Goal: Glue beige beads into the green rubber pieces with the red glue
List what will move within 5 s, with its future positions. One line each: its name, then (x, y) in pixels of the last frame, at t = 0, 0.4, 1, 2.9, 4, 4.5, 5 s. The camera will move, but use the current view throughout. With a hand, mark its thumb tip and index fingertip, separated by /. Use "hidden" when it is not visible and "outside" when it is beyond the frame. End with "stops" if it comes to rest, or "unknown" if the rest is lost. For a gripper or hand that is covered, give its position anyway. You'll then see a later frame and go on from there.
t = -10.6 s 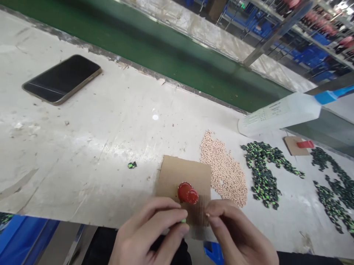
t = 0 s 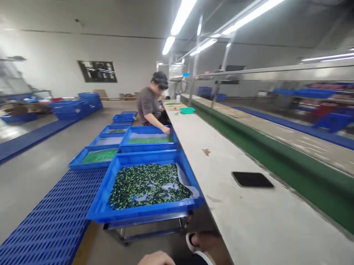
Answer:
handful of green rubber pieces: hidden hidden hidden (134, 191) (189, 176) (292, 211) (286, 217)
handful of green rubber pieces: hidden hidden hidden (137, 190) (215, 185) (313, 223) (294, 233)

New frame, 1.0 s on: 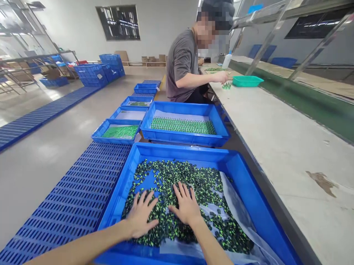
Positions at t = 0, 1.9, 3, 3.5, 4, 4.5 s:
handful of green rubber pieces: hidden (156, 206) outside hidden hidden hidden
handful of green rubber pieces: hidden (161, 207) outside hidden hidden hidden
left hand: (158, 223)/(159, 203) (162, 195)/(159, 192) outside unknown
right hand: (170, 207)/(173, 189) (152, 211)/(155, 205) outside unknown

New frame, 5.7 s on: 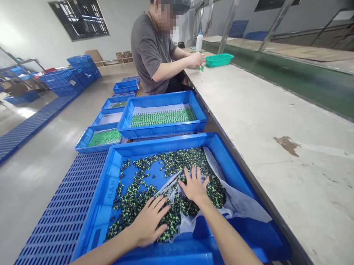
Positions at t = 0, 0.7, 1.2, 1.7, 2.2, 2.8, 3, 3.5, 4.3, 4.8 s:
handful of green rubber pieces: hidden hidden hidden hidden (139, 216) (144, 210) (145, 213) (201, 212) hidden hidden
handful of green rubber pieces: hidden hidden hidden hidden (147, 213) (167, 205) (180, 209) (245, 229) hidden hidden
left hand: (166, 224)/(173, 207) (152, 193)/(155, 182) (141, 170)/(140, 164) (131, 211)/(131, 200) (147, 207)/(146, 201) (152, 196)/(151, 195) (151, 197)/(151, 195) (214, 185)/(222, 198) unknown
right hand: (180, 182)/(185, 170) (171, 186)/(176, 171) (151, 199)/(152, 185) (148, 229)/(150, 210) (140, 217)/(147, 211) (159, 197)/(163, 194) unknown

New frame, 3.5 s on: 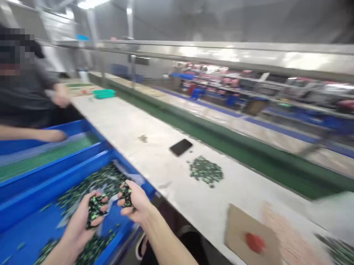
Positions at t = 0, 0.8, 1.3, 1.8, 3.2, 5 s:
handful of green rubber pieces: (96, 208) (221, 168) hidden hidden hidden hidden
handful of green rubber pieces: (126, 196) (229, 169) hidden hidden hidden hidden
left hand: (104, 185)/(109, 188) (232, 169)/(232, 165) (231, 169)/(231, 164) (182, 181)/(183, 175) (66, 254)/(69, 235) (52, 263)/outside
right hand: (128, 179)/(127, 183) (224, 158)/(225, 157) (227, 155)/(225, 153) (228, 140)/(222, 139) (99, 219)/(101, 208) (71, 240)/(77, 234)

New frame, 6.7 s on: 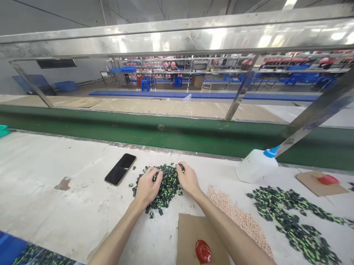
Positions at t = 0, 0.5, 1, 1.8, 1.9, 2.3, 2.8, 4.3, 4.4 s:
green rubber piece: hidden hidden hidden hidden hidden hidden (187, 194) hidden outside
beige bead: hidden hidden hidden hidden hidden hidden (246, 219) hidden outside
left hand: (163, 172)/(162, 168) (172, 192)/(172, 185) (177, 186)/(177, 179) (178, 185)/(178, 178) (179, 185)/(178, 181) (180, 182)/(179, 182) (185, 194)/(186, 196) unknown
right hand: (173, 165)/(174, 163) (170, 166)/(170, 163) (182, 164)/(179, 161) (236, 215)/(225, 215) (237, 215)/(227, 218) (241, 216)/(229, 217) (245, 221)/(245, 220) unknown

